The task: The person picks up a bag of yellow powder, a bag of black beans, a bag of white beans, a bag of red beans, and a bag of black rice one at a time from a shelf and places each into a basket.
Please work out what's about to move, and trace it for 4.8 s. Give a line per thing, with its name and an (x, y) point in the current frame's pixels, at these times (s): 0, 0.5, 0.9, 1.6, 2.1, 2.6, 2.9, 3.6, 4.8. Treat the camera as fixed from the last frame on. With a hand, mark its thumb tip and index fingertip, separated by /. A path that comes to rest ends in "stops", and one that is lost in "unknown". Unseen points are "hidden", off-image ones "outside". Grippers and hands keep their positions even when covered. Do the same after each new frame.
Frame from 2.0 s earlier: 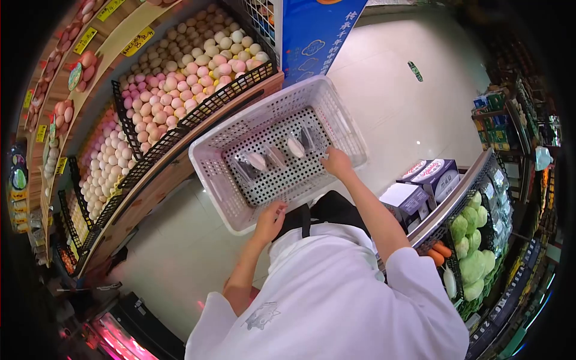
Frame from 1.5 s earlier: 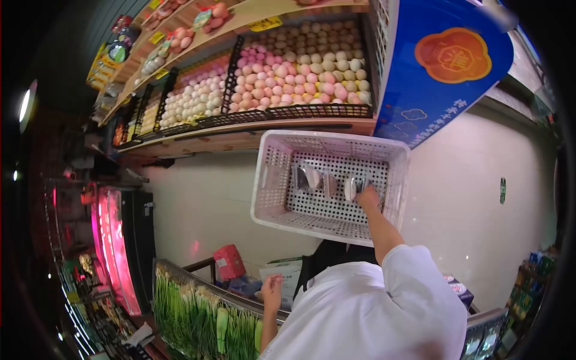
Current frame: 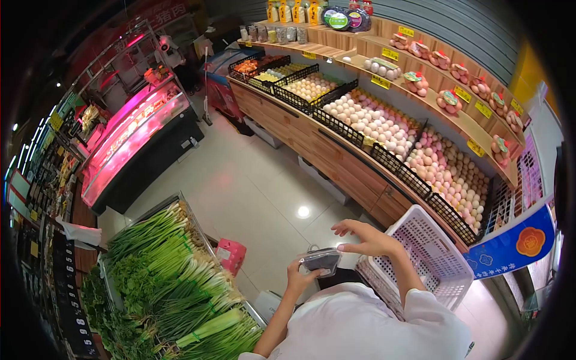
clear bag of black grains: (321, 262) (299, 171) (279, 142) (294, 44) (300, 39) stops
left hand: (322, 270)/(314, 257) (297, 178)/(290, 170) (277, 146)/(275, 142) (236, 115)/(238, 114) (231, 93)/(233, 93) (237, 86)/(240, 87) (234, 96)/(236, 97) (241, 127)/(245, 129) (299, 219)/(301, 222)
right hand: (341, 251)/(336, 229) (304, 170)/(307, 159) (280, 136)/(284, 131) (291, 41)/(298, 41) (298, 35)/(304, 34) (288, 36)/(298, 34) (266, 81)/(269, 80) (223, 158)/(225, 163) (258, 232)/(259, 236)

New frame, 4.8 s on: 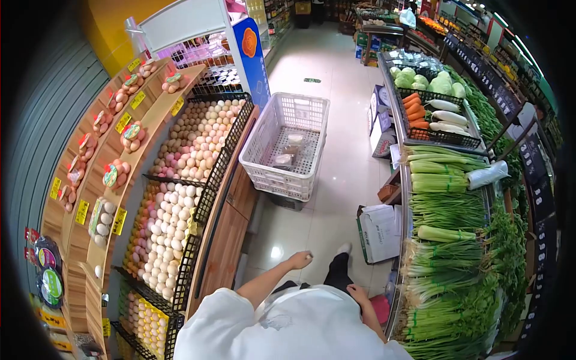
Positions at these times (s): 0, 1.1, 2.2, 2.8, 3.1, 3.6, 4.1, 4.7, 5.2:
clear bag of white beans: (295, 139) (295, 139) (296, 137) (326, 114) (364, 147) (317, 226) (260, 295) (110, 329) (82, 319)
left hand: (312, 260)/(312, 258) (317, 130)/(316, 130) (362, 131)/(358, 133) (359, 140)/(351, 147) (368, 142)/(357, 155) (326, 214)/(316, 230) (272, 286)/(261, 299) outside outside
right hand: (347, 288)/(347, 286) (316, 118)/(314, 114) (296, 131)/(295, 133) (326, 98)/(323, 98) (358, 124)/(357, 128) (321, 199)/(304, 214) (263, 287)/(249, 291) (110, 328)/(109, 319) (81, 318)/(78, 308)

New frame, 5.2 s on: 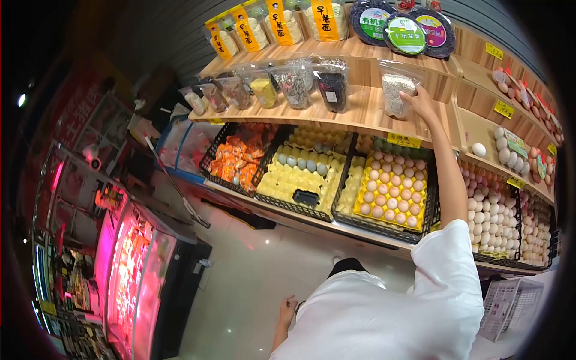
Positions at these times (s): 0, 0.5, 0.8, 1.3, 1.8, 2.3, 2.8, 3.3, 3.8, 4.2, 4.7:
clear bag of white beans: (397, 93) (371, 79) stops
left hand: (297, 302)/(294, 296) (268, 284)/(269, 283) (244, 261)/(246, 260) (281, 251)/(277, 252) (341, 322)/(349, 314) (372, 317)/(370, 313) (444, 342)/(443, 336) outside (498, 356)/(498, 354) unknown
right hand: (401, 92)/(407, 87) (375, 78)/(387, 69) (404, 184)/(424, 186) (314, 316)/(320, 319) (324, 355)/(323, 352) outside outside outside unknown

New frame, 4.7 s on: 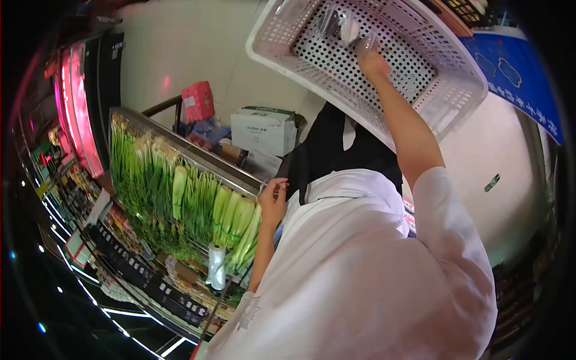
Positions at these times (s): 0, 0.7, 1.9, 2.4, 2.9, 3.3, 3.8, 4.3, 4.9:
clear bag of reddish-brown grains: (365, 48) (310, 52) (100, 67) (84, 28) hidden hidden hidden hidden hidden
left hand: (282, 185)/(284, 181) (223, 176)/(218, 167) (98, 74)/(99, 70) (80, 45)/(76, 40) (84, 28)/(86, 24) (101, 34)/(103, 34) (98, 23)/(99, 22) (110, 6)/(113, 7) (123, 14)/(130, 8)
right hand: (357, 50)/(372, 55) (316, 48)/(322, 55) (89, 78)/(91, 61) (75, 35)/(80, 22) unknown

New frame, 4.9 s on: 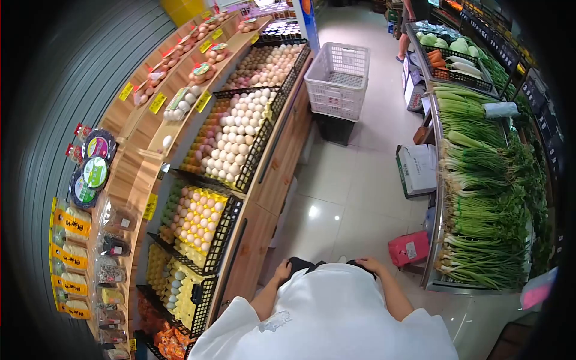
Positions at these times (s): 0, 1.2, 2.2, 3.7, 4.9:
left hand: (292, 263)/(288, 258) (372, 134)/(371, 135) (388, 58)/(386, 61) (403, 80)/(402, 83) (403, 102)/(401, 106)
right hand: (356, 262)/(355, 262) (400, 140)/(399, 144) (405, 63)/(406, 67) (366, 45)/(364, 47) (336, 81)/(334, 81)

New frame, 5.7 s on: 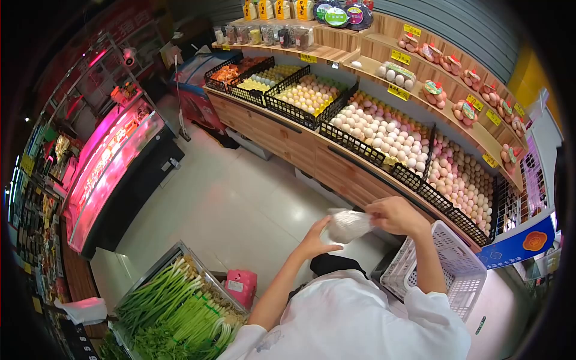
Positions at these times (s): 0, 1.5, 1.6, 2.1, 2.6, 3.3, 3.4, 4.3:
clear bag of white beans: (347, 225) (329, 42) stops
left hand: (341, 245)/(335, 218) (218, 151)/(218, 150) (218, 146)/(218, 145) (221, 116)/(222, 116) (224, 114)/(226, 114) (235, 131)/(238, 134) (239, 140)/(243, 143) (273, 173)/(270, 172)
right hand: (377, 223)/(376, 217) (328, 42)/(337, 42) (329, 42)/(338, 42) (330, 39)/(339, 39) (315, 41)/(328, 37) (224, 169)/(226, 176) (223, 177)/(225, 184) (247, 243)/(247, 244)

